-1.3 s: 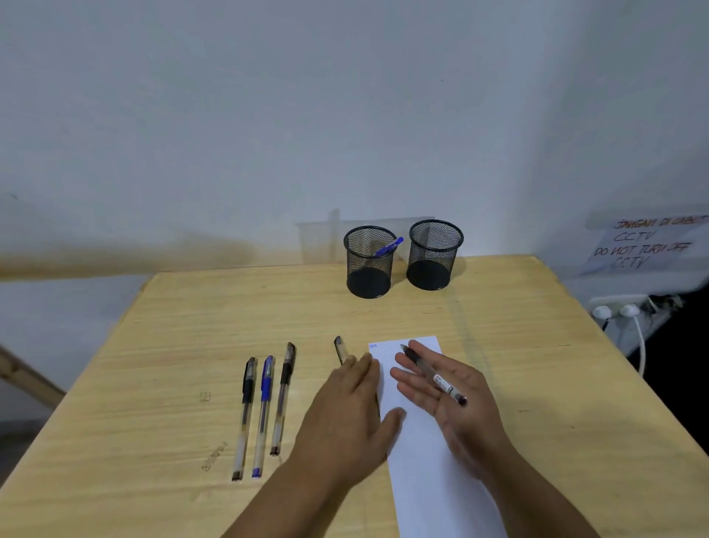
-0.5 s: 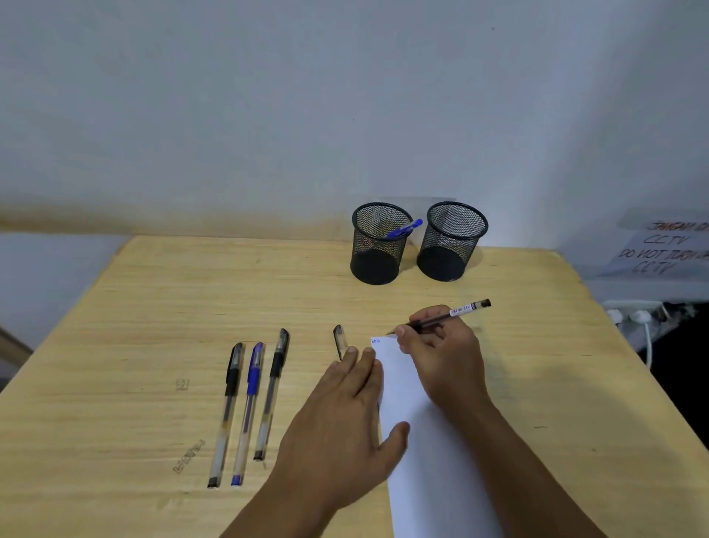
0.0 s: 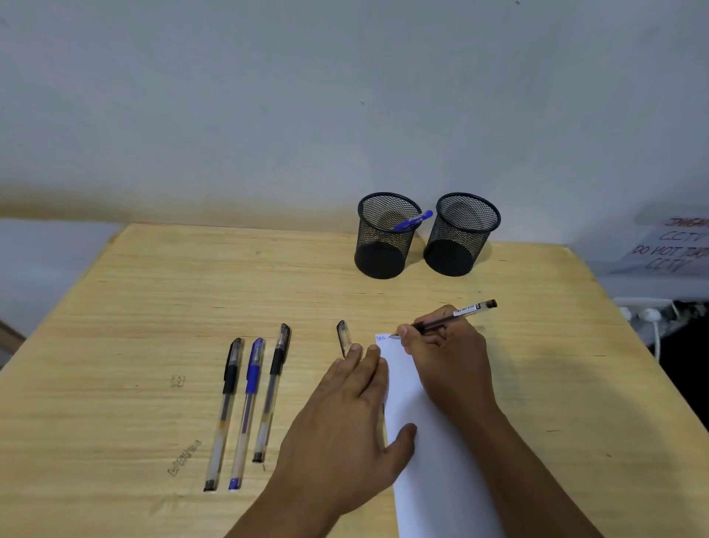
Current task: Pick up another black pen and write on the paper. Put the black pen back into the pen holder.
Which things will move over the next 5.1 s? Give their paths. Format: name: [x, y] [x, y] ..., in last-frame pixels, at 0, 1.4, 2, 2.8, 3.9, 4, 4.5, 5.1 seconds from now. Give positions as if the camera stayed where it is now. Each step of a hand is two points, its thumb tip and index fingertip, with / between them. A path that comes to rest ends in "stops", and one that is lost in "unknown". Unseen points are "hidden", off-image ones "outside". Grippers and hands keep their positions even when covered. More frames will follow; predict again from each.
black pen with white label: [446, 319] [449, 319] [453, 318] [461, 317] [523, 344] [523, 356] [523, 375] [505, 371]
clear pen cap with black clip: [343, 335] [343, 335] [343, 335] [343, 335] [343, 335] [345, 336] [355, 339] [407, 380]
left hand: [412, 421]/[386, 342] [415, 421]/[388, 342] [415, 423]/[387, 348] [415, 421]/[388, 341] [379, 385]/[381, 341] [354, 361]/[366, 324] [345, 332]/[351, 328] [398, 389]/[408, 374]
right hand: [404, 324]/[411, 333] [405, 325]/[413, 332] [408, 325]/[419, 331] [417, 321]/[426, 330] [473, 342]/[474, 345] [473, 357]/[475, 360] [473, 378]/[477, 380] [444, 382]/[455, 377]

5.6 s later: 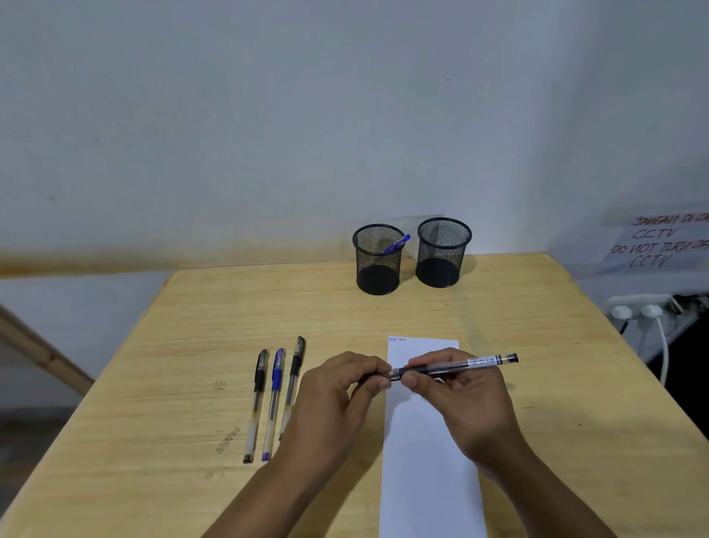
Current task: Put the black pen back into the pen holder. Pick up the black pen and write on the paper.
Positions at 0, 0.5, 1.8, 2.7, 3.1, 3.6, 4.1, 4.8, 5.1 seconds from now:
black pen with white label: [452, 367] [449, 309] [397, 242] [391, 250] stops
black pen with clear barrel: [291, 386] [291, 386] [291, 386] [291, 386] [289, 390] [329, 368] [385, 377] [397, 391] [395, 396]
clear pen cap with black clip: [391, 375] [407, 342] hidden hidden hidden hidden hidden hidden hidden
clear pen cap with black clip: [300, 346] [300, 346] [300, 346] [300, 346] [304, 347] [363, 319] [403, 318] [383, 364] [379, 354]
left hand: [382, 378]/[393, 373] [404, 350]/[409, 335] [385, 283]/[369, 275] [295, 416]/[296, 412] [285, 437]/[294, 433] [311, 419]/[314, 405] [375, 439]/[379, 434] [387, 369]/[395, 378] [380, 356]/[391, 359]
right hand: [403, 382]/[410, 369] [414, 329]/[408, 322] [399, 242]/[400, 231] [311, 336]/[307, 322] [293, 351]/[302, 338] [352, 327]/[359, 310] [397, 337]/[390, 326] [394, 380]/[390, 401] [391, 380]/[386, 399]

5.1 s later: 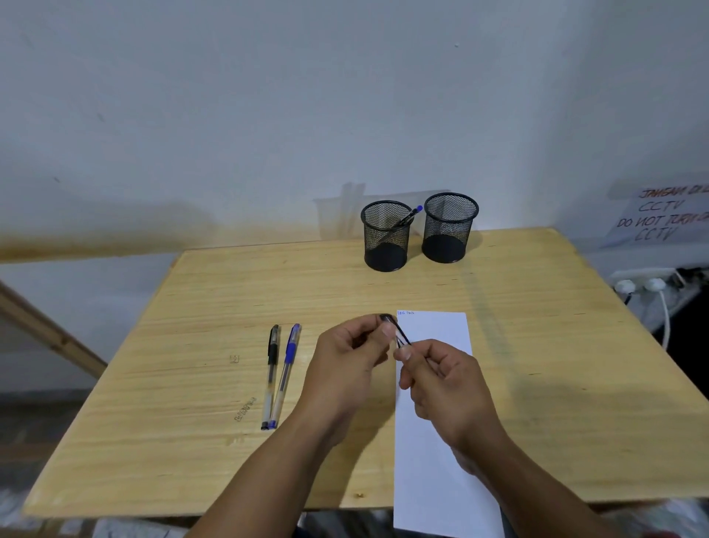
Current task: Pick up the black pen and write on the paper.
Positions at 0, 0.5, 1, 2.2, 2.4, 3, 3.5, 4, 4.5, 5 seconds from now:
black pen with clear barrel: [409, 361] [448, 404] [465, 387] [443, 294] stops
clear pen cap with black clip: [390, 324] [348, 317] [351, 323] stops
left hand: [391, 325]/[403, 328] [354, 313]/[352, 328] [429, 384]/[411, 324] [437, 410]/[401, 335] stops
right hand: [402, 348]/[398, 366] [437, 373]/[430, 350] [461, 353]/[447, 333] [405, 307]/[415, 306] stops

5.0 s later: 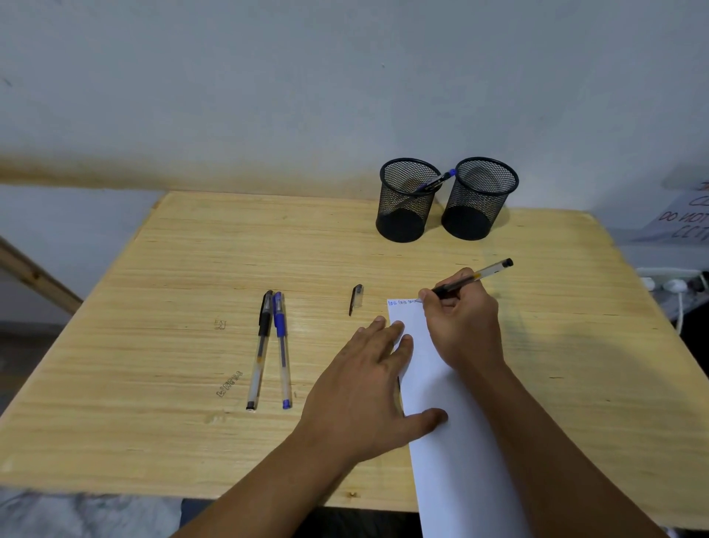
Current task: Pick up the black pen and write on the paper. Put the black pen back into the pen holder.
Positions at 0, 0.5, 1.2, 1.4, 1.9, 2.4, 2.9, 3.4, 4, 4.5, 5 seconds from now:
black pen with clear barrel: [468, 281] [482, 281] [497, 298] [507, 307] [509, 322] [499, 319] [486, 334] [469, 299] [459, 189] [424, 189] [430, 187]
clear pen cap with black clip: [357, 298] [357, 298] [357, 298] [358, 299] [361, 300] [398, 324] [419, 338] [420, 333] hidden hidden hidden
left hand: [450, 409]/[417, 318] [448, 409]/[414, 317] [439, 399]/[410, 314] [400, 327]/[399, 294] [353, 297]/[368, 297] [384, 333]/[397, 320] [404, 341]/[421, 332] [406, 343]/[414, 326] [426, 230]/[372, 200] [415, 227]/[396, 207] [401, 242]/[388, 216]
right hand: [425, 290]/[436, 291] [436, 285]/[446, 289] [449, 300]/[454, 303] [457, 310]/[462, 311] [461, 327]/[465, 325] [447, 326]/[453, 320] [440, 344]/[447, 332] [427, 326]/[439, 308] [494, 207]/[482, 199] [443, 173]/[437, 175] [416, 182]/[417, 165]

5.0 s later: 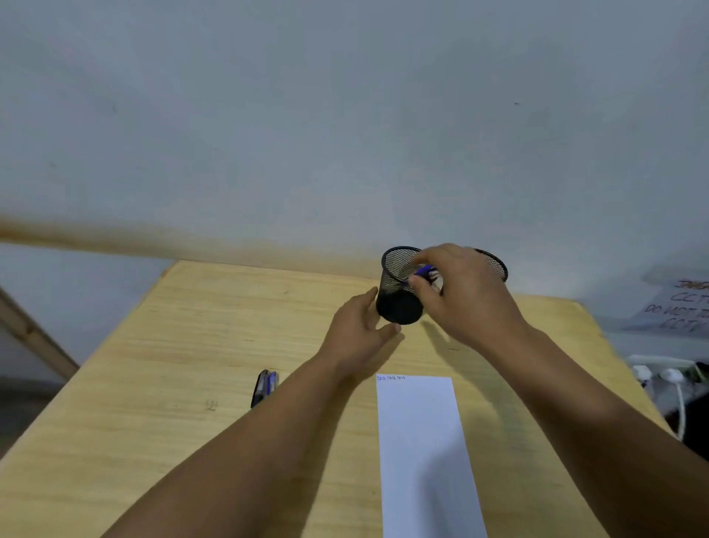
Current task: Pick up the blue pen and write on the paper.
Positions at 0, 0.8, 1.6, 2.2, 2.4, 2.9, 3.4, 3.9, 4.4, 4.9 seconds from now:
blue pen with clear barrel: [270, 386] [274, 444] [409, 466] [453, 490] [454, 492] [464, 500] [474, 500] [469, 466] [478, 375] [467, 364]
clear pen cap with blue clip: [273, 379] [277, 386] [379, 437] [406, 454] [406, 454] [396, 446] [330, 386] [327, 384] stops
left hand: [399, 326]/[387, 298] [268, 383]/[292, 380] [377, 435]/[383, 433] [403, 451]/[417, 453] [401, 450]/[416, 450] [388, 441]/[402, 444] [329, 390]/[335, 397] [379, 411]/[379, 385] [411, 447]/[387, 369] [413, 446]/[388, 367]
right hand: [413, 275]/[415, 259] [255, 459]/[270, 439] [405, 456]/[401, 450] [418, 464]/[416, 470] [418, 466]/[417, 475] [419, 465]/[416, 473] [463, 461]/[457, 422] [472, 437]/[454, 416] [442, 378]/[439, 370] [425, 370]/[438, 369]

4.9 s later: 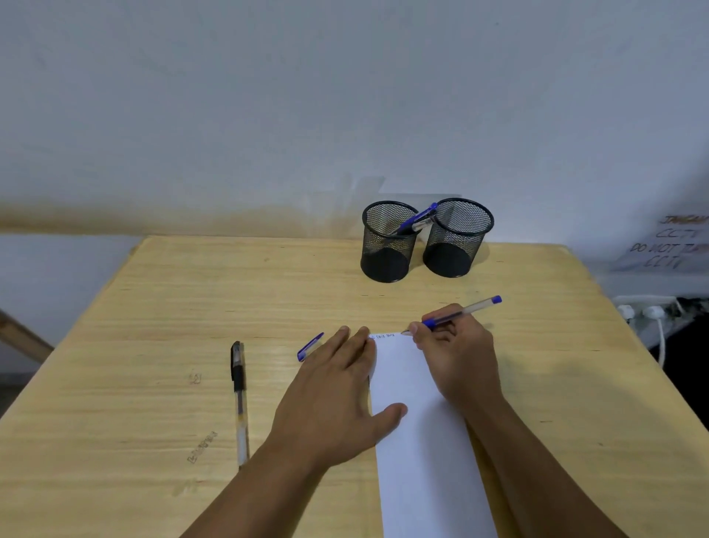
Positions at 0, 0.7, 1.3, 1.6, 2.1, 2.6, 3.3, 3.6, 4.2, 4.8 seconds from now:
blue pen with clear barrel: [454, 315] [453, 318] [454, 318] [456, 318] [457, 317] [459, 317] [458, 318] [475, 314] [478, 325] [433, 349]
left hand: [403, 399]/[374, 325] [404, 402]/[374, 328] [404, 401]/[376, 326] [404, 401]/[375, 328] [403, 401]/[375, 328] [404, 401]/[376, 330] [403, 401]/[377, 329] [404, 404]/[376, 331] [393, 392]/[365, 321] [305, 352]/[313, 349]
right hand: [412, 325]/[425, 323] [411, 325]/[419, 328] [413, 324]/[420, 329] [415, 324]/[422, 327] [415, 324]/[423, 327] [417, 324]/[425, 327] [418, 324]/[427, 327] [431, 316]/[437, 324] [433, 332]/[434, 333] [389, 367]/[392, 366]

